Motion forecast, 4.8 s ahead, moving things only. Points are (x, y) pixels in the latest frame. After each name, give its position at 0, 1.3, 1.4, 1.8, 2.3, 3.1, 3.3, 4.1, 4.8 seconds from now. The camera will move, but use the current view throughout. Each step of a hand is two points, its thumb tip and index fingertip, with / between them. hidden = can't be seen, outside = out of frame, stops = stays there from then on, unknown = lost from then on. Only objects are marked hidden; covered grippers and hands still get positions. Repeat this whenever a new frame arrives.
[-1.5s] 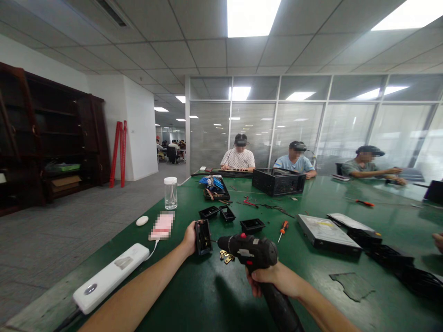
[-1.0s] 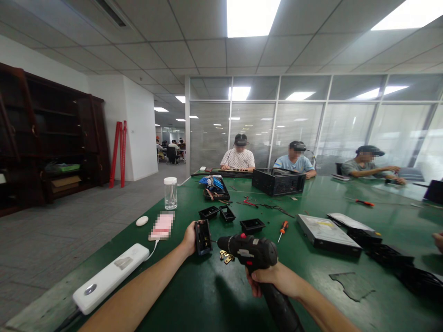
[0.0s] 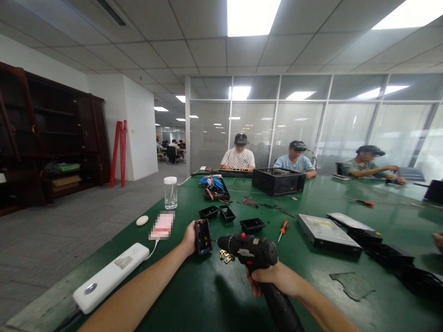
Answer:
right hand: (255, 279)/(252, 283) (254, 278)/(250, 283) (254, 278)/(250, 282) (255, 277)/(251, 282) (255, 276)/(249, 277) (256, 273)/(242, 262) (257, 268)/(243, 263) (258, 275)/(246, 270) (259, 280)/(244, 273)

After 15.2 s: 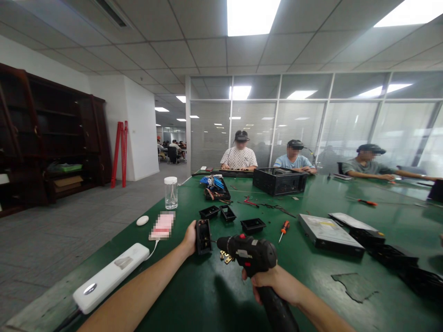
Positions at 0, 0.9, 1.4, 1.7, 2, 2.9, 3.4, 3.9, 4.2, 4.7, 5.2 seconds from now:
black cordless drill: (257, 257) (257, 257) (257, 257) (257, 257) (257, 257) (257, 257) (258, 257) (260, 248) (262, 246) (279, 240) (280, 253)
small brass terminal piece: hidden hidden hidden hidden hidden hidden hidden (207, 238) (207, 236) (220, 228) hidden
left hand: (198, 221)/(205, 226) (199, 221)/(205, 226) (198, 222)/(205, 227) (198, 221)/(205, 226) (198, 221)/(205, 226) (196, 217)/(205, 224) (201, 218)/(208, 225) (202, 217)/(207, 223) (200, 217)/(203, 220) (200, 216)/(204, 222) (222, 242)/(226, 229)
right hand: (256, 283)/(247, 278) (256, 282)/(245, 278) (256, 284)/(245, 279) (255, 282)/(245, 278) (255, 282)/(245, 279) (255, 282)/(245, 279) (256, 283)/(245, 278) (263, 266)/(250, 271) (266, 261)/(253, 266) (285, 259)/(269, 259) (289, 275)/(274, 275)

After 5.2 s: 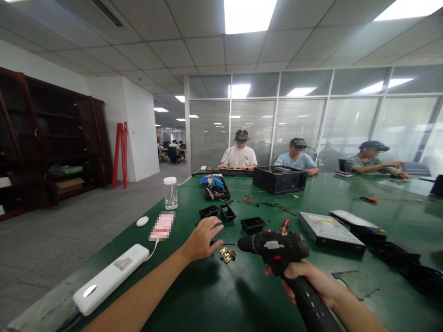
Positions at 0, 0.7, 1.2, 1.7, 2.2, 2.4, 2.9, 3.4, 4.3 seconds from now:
black cordless drill: (279, 252) (283, 253) (291, 254) (307, 236) (311, 236) (314, 236) (324, 248) (303, 246) (270, 242)
black plastic terminal housing: (203, 233) (203, 232) (203, 232) (203, 232) (203, 232) (203, 232) (203, 232) (205, 235) (195, 222)
left hand: (221, 241)/(226, 229) (228, 251)/(226, 251) (225, 253)/(226, 255) (223, 260)/(218, 259) (229, 265)/(234, 248) (237, 270)/(239, 245) (242, 265)/(243, 260) (203, 225)/(194, 233) (185, 208)/(198, 214)
right hand: (289, 274)/(274, 275) (294, 275)/(273, 271) (304, 276)/(284, 275) (308, 252)/(284, 244) (308, 242)/(290, 231) (308, 243)/(294, 227) (303, 253)/(298, 232) unknown

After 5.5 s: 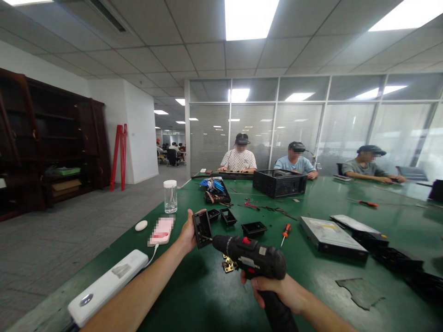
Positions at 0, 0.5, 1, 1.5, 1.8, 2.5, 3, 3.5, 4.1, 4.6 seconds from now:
black cordless drill: (256, 261) (255, 260) (247, 258) (245, 259) (245, 260) stops
black plastic terminal housing: (203, 228) (203, 230) (202, 239) stops
left hand: (192, 211)/(205, 211) (194, 213)/(205, 213) (199, 224)/(205, 223) (198, 225)/(202, 224) (199, 225)/(203, 224) (199, 224)/(204, 227) (199, 225)/(204, 228) (198, 226)/(203, 226) stops
right hand: (253, 284)/(247, 285) (253, 283)/(247, 284) (246, 282)/(239, 284) (244, 287)/(238, 285) (244, 286)/(239, 285) (248, 291)/(240, 289) (251, 290)/(242, 289) (250, 291)/(241, 287) stops

